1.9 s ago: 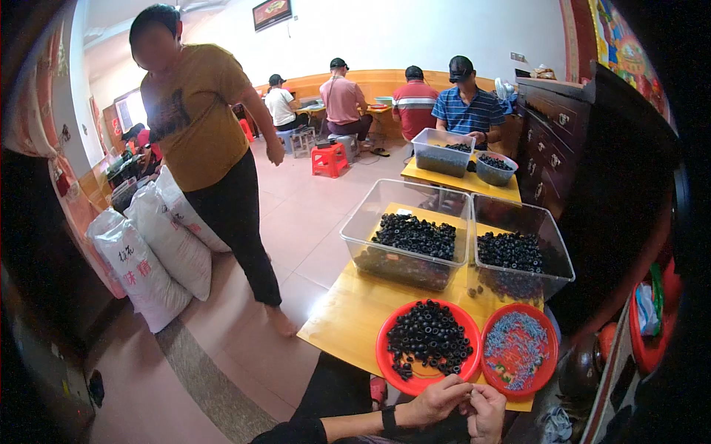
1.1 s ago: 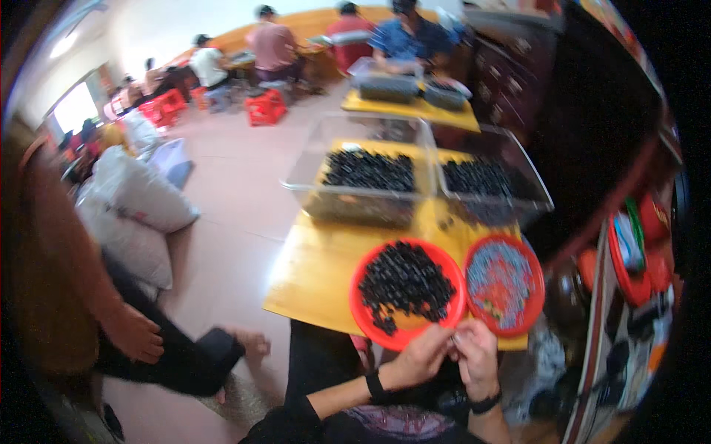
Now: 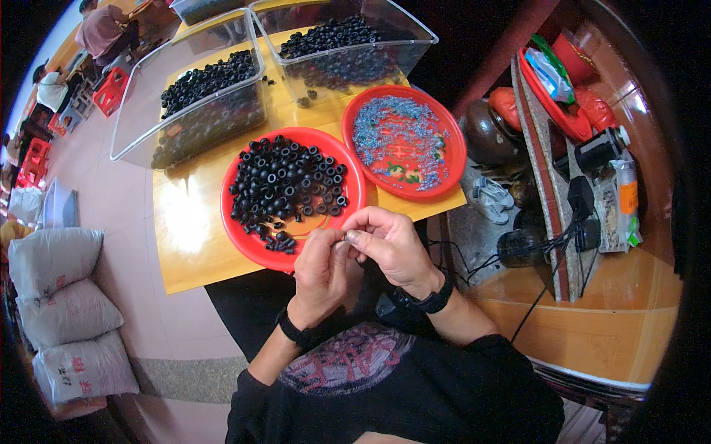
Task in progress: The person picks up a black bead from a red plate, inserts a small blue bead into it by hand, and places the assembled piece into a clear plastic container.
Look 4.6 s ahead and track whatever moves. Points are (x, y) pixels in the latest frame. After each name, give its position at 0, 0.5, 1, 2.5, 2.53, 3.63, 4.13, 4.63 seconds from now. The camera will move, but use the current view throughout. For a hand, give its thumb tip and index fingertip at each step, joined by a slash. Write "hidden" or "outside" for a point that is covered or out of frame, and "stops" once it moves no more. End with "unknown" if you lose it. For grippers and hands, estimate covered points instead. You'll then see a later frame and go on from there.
left hand: (345, 243)/(344, 238) (327, 239)/(330, 239) (327, 241)/(328, 230) (308, 237)/(314, 231) (306, 239)/(311, 232) (318, 260)/(326, 234) (329, 262)/(329, 237) (305, 256)/(310, 240)
right hand: (350, 234)/(344, 232) (342, 231)/(339, 250) (339, 233)/(338, 245) (373, 176)/(363, 195) (381, 170)/(369, 184) (332, 249)/(324, 239) (328, 244)/(329, 241) (335, 236)/(336, 242)

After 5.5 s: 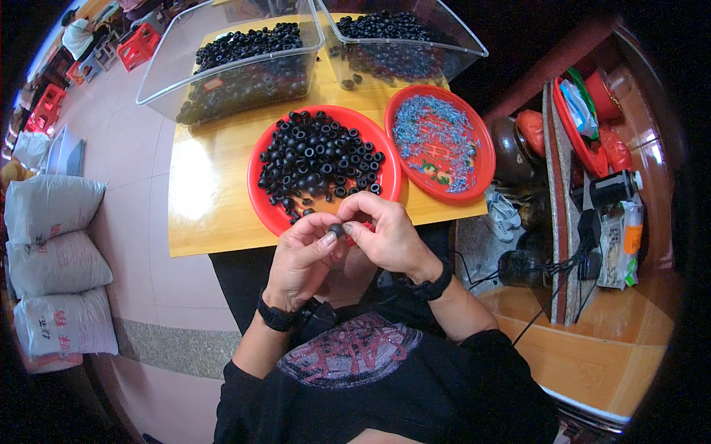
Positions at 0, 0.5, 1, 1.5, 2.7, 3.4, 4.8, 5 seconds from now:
black bead: (337, 231) (335, 233) (333, 210) (326, 208) (293, 225) (297, 227) (332, 231) (330, 231)
left hand: (330, 237)/(337, 219) (329, 235)/(337, 224) (329, 214)/(332, 204) (320, 210)/(324, 200) (285, 229)/(289, 212) (289, 229)/(294, 214) (328, 236)/(331, 223) (328, 237)/(330, 223)
right hand: (349, 223)/(344, 217) (349, 229)/(345, 220) (348, 209)/(342, 205) (344, 212)/(336, 206) (361, 193)/(355, 185) (335, 204)/(334, 200) (351, 229)/(346, 221) (351, 230)/(347, 223)

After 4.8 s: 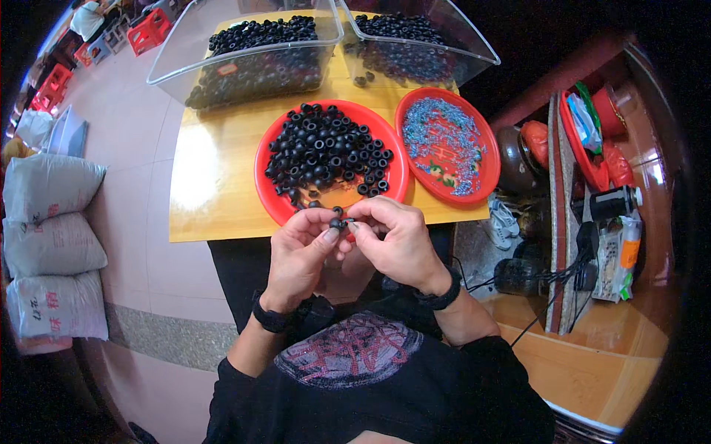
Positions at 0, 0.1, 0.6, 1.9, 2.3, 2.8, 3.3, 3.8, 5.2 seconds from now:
black bead: (337, 224) (335, 224) (335, 231) (330, 233) (333, 239) (347, 242) (342, 220) hidden hidden
left hand: (333, 230)/(336, 216) (332, 230)/(336, 216) (330, 237)/(331, 224) (327, 242)/(327, 230) (335, 249)/(333, 234) (346, 245)/(344, 211) (333, 229)/(330, 201) (290, 220)/(288, 201) (312, 212)/(310, 205)
right hand: (357, 223)/(352, 216) (357, 224)/(353, 217) (356, 234)/(353, 230) (348, 234)/(347, 234) (343, 241)/(333, 231) (352, 248)/(329, 235) (345, 220)/(333, 216) (432, 35)/(418, 36) (434, 182)/(438, 177)

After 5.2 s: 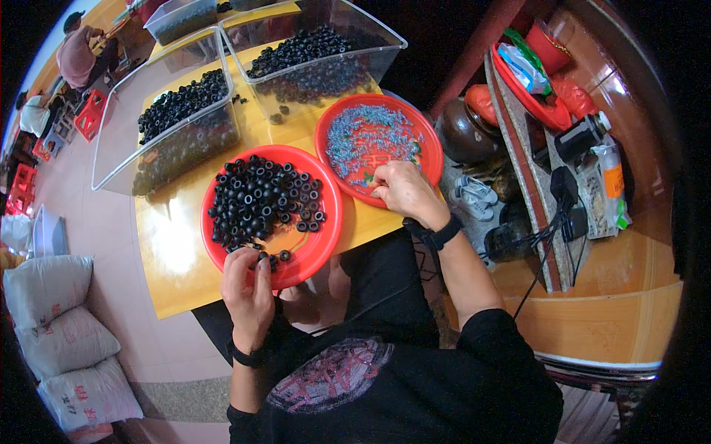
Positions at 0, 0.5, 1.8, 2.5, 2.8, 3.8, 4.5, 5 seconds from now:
black bead: (262, 255) (257, 260) (272, 273) (285, 278) (258, 276) (247, 275) (254, 273) (267, 275)
small blue pin: hidden hidden (351, 205) (281, 278) (258, 275) hidden hidden hidden
left hand: (262, 263)/(258, 256) (252, 263)/(251, 246) (264, 276)/(267, 262) (284, 284)/(284, 268) (255, 282)/(255, 267) (243, 282)/(244, 267) (250, 280)/(249, 266) (265, 280)/(264, 267)
right hand: (378, 191)/(381, 184) (377, 180)/(379, 181) (354, 207)/(351, 205) (298, 282)/(283, 274) (312, 257)/(303, 241) (275, 259)/(269, 252) (283, 250)/(280, 244) (277, 260)/(274, 253)

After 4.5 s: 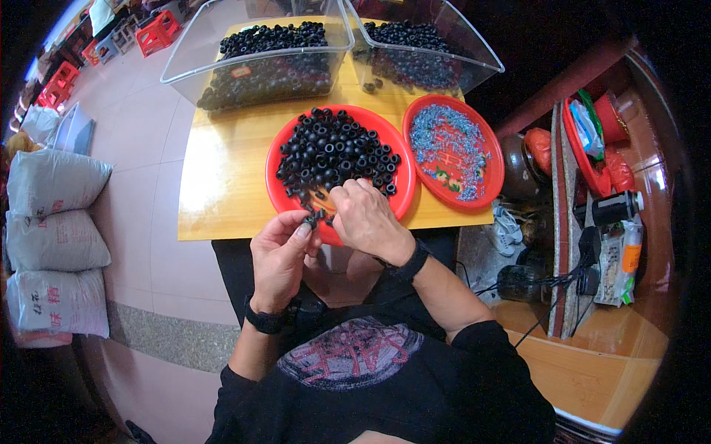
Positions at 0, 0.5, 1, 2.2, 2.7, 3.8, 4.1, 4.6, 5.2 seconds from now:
black bead: (311, 221) (327, 227) (340, 230) (340, 235) (340, 241) (332, 240) (336, 244) (335, 248) (337, 251)
small black plug: hidden (341, 210) (352, 227) hidden (346, 241) hidden hidden hidden hidden
left hand: (306, 227)/(308, 213) (324, 231)/(326, 218) (335, 235)/(340, 222) (334, 239)/(338, 222) (334, 246)/(340, 232) (332, 246)/(337, 232) (329, 249)/(331, 238) (329, 254)/(330, 241) (335, 258)/(339, 246)
right hand: (342, 210)/(340, 203) (338, 216)/(337, 208) (359, 226)/(350, 219) (359, 237)/(352, 231) (352, 243)/(354, 243) (349, 237)/(348, 239) (351, 244)/(351, 247) (352, 243)/(347, 240) (348, 254)/(345, 247)

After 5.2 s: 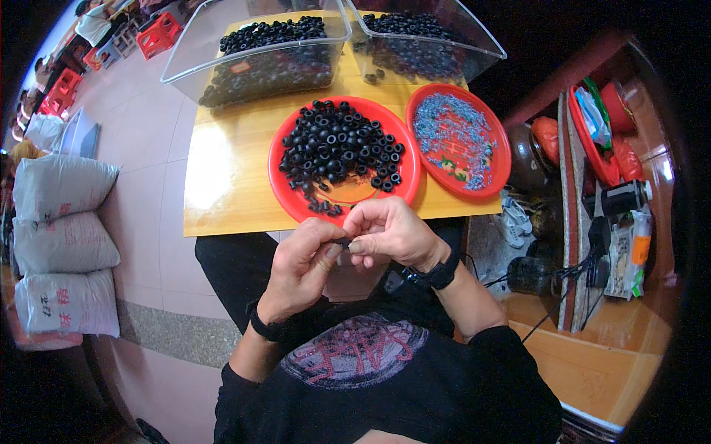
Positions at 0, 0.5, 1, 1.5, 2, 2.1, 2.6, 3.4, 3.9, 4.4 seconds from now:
black bead: (357, 208) (357, 208) (357, 208) (357, 208) (357, 208) (357, 208) (357, 208) (354, 212) (338, 202) (344, 217)
left hand: (339, 249)/(343, 238) (345, 248)/(348, 238) (343, 239)/(348, 223) (367, 238)/(366, 213) (316, 221)/(313, 202) (310, 220)/(307, 201) (341, 219)/(344, 207) (351, 216)/(353, 209) (338, 207)/(336, 200) (337, 221)/(342, 204)
right hand: (352, 245)/(349, 238) (359, 245)/(345, 234) (356, 240)/(331, 223) (347, 241)/(337, 248) (419, 46)/(406, 46) (437, 14)/(421, 19) (446, 167)/(443, 162) (441, 167)/(436, 158) (453, 164)/(453, 162) (407, 194)/(405, 189)

